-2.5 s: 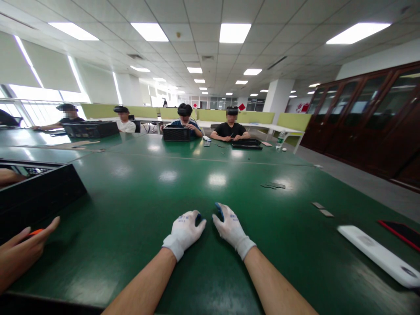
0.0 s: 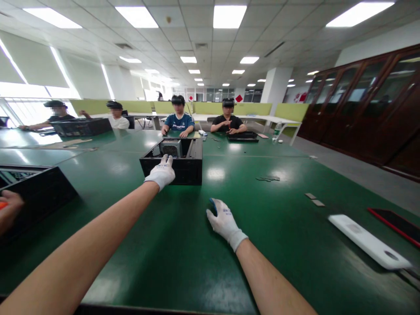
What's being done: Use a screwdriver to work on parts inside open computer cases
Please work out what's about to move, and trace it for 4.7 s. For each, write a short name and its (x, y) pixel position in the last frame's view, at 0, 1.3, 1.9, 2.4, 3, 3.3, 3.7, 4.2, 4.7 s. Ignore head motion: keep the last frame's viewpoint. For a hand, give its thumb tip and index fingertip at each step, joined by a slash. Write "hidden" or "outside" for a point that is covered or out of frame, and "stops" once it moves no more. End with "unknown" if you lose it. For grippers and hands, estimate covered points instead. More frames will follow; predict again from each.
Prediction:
black computer case with grey power supply: (173, 162) (163, 200) (175, 238) (180, 254) (187, 252) (190, 253) (190, 251) (194, 248) (198, 247)
black CPU cooler fan: hidden (168, 232) (168, 232) (168, 232) (168, 232) (173, 229) (174, 226) (204, 213) (202, 209)
left hand: (172, 170)/(171, 157) (166, 231)/(178, 215) (143, 290)/(151, 273) outside outside outside outside outside outside
right hand: (208, 210)/(210, 199) (187, 229)/(196, 214) (210, 297)/(218, 268) outside (195, 270)/(201, 240) (180, 253)/(183, 232) (186, 237)/(187, 237) (213, 224)/(212, 221) (202, 214)/(206, 207)

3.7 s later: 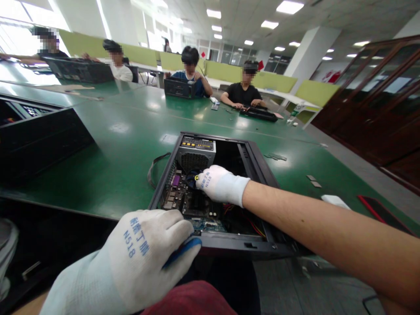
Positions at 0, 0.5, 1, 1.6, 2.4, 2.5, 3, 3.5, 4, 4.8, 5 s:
black CPU cooler fan: (196, 179) (223, 173) (219, 170) (224, 171) (234, 173) (235, 173) (238, 171) (239, 171) (237, 171) stops
left hand: (193, 241)/(192, 235) (194, 240)/(191, 235) (194, 239)/(193, 232) (210, 202)/(214, 158) (215, 189)/(213, 173) (209, 186)/(207, 173) (198, 190)/(199, 184) (198, 190)/(200, 183) (194, 182)/(199, 178) (197, 189)/(200, 183) (197, 190)/(200, 183)
right hand: (205, 189)/(205, 190) (230, 183)/(228, 181) (219, 174)/(222, 170) (206, 196)/(210, 201) (238, 163)/(242, 174) (243, 159)/(243, 169) (250, 158)/(246, 168) stops

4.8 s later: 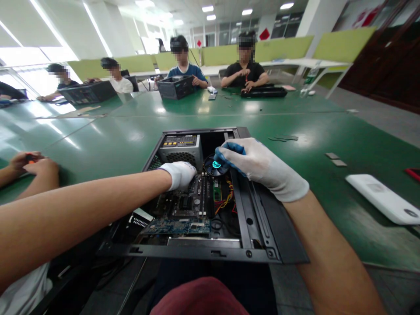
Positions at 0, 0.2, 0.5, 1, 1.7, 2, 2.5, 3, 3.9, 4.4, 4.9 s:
black computer case with grey power supply: (201, 196) (201, 196) (201, 196) (201, 196) (202, 198) (205, 200) (144, 181) (106, 169) (53, 161) stops
black computer case with white-labelled power supply: (176, 88) (176, 88) (176, 88) (176, 88) (176, 88) (176, 88) (176, 88) (176, 88) (175, 116) (178, 126) (185, 153)
left hand: (186, 188)/(191, 181) (186, 190)/(191, 182) (187, 192)/(191, 182) (186, 189)/(192, 181) (193, 191)/(196, 175) (195, 183)/(195, 175) (132, 195)/(145, 196) (155, 196)/(157, 193) (143, 187)/(146, 189) (144, 188)/(146, 188) (130, 182)/(132, 182)
right hand: (218, 150)/(223, 163) (218, 150)/(221, 163) (217, 151)/(221, 164) (216, 152)/(220, 165) (245, 159)/(246, 146) (256, 167)/(252, 154) unknown

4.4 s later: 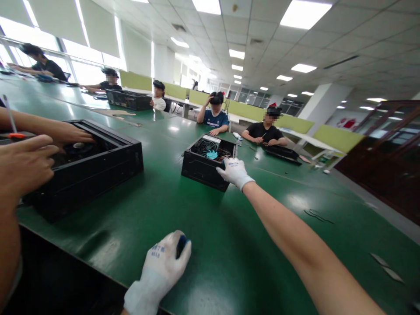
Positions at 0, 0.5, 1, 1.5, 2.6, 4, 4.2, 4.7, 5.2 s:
black computer case with white-labelled power supply: (209, 162) (231, 204) (257, 248) (279, 287) (293, 304) stops
teal CPU cooler fan: (211, 155) (211, 155) (211, 155) (211, 155) (228, 230) (232, 228) (233, 228) (232, 228) (235, 223)
left hand: (186, 241)/(184, 239) (184, 235)/(176, 229) (200, 277)/(186, 253) outside/(190, 302) outside/(242, 311) outside/(239, 306) stops
right hand: (217, 168)/(224, 165) (250, 229)/(260, 227) outside outside (264, 262)/(263, 264) (261, 264)/(254, 261) (261, 267)/(255, 263) (260, 263)/(257, 262) (262, 267)/(257, 266)

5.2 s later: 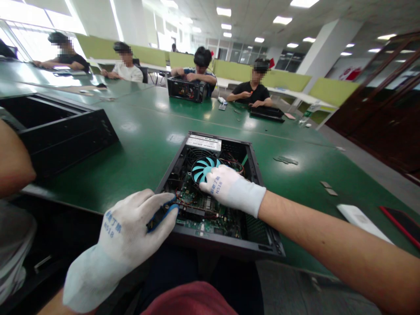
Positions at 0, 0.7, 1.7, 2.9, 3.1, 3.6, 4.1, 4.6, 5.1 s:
teal CPU cooler fan: (205, 171) (227, 169) (237, 156) (233, 156) (234, 157) stops
left hand: (173, 207)/(172, 198) (172, 208)/(171, 199) (173, 208)/(172, 198) (173, 209)/(172, 198) (174, 209)/(172, 198) (173, 210)/(172, 199) (175, 211)/(172, 196) (215, 200)/(229, 153) (222, 188)/(228, 167)
right hand: (210, 188)/(208, 189) (226, 193)/(228, 187) (238, 156)/(243, 154) (230, 160)/(237, 158) (232, 163)/(241, 161) (234, 166)/(242, 163) (234, 169)/(245, 163) (216, 188)/(214, 189) (230, 177)/(232, 185)

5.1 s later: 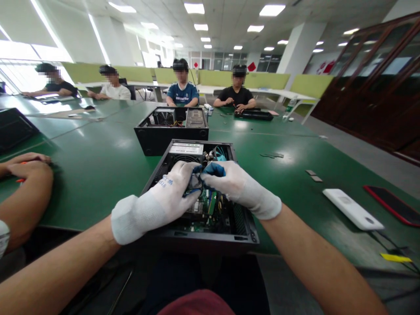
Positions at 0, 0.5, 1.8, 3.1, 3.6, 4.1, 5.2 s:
left hand: (198, 187)/(202, 168) (195, 186)/(199, 175) (191, 192)/(193, 185) (186, 194)/(190, 194) (189, 193)/(189, 192) (186, 201)/(193, 195) (191, 192)/(192, 184)
right hand: (201, 176)/(206, 183) (253, 142)/(249, 148) (249, 163)/(247, 168) (244, 165)/(243, 170) (242, 165)/(242, 171) (241, 166)/(241, 173) (238, 167)/(239, 173)

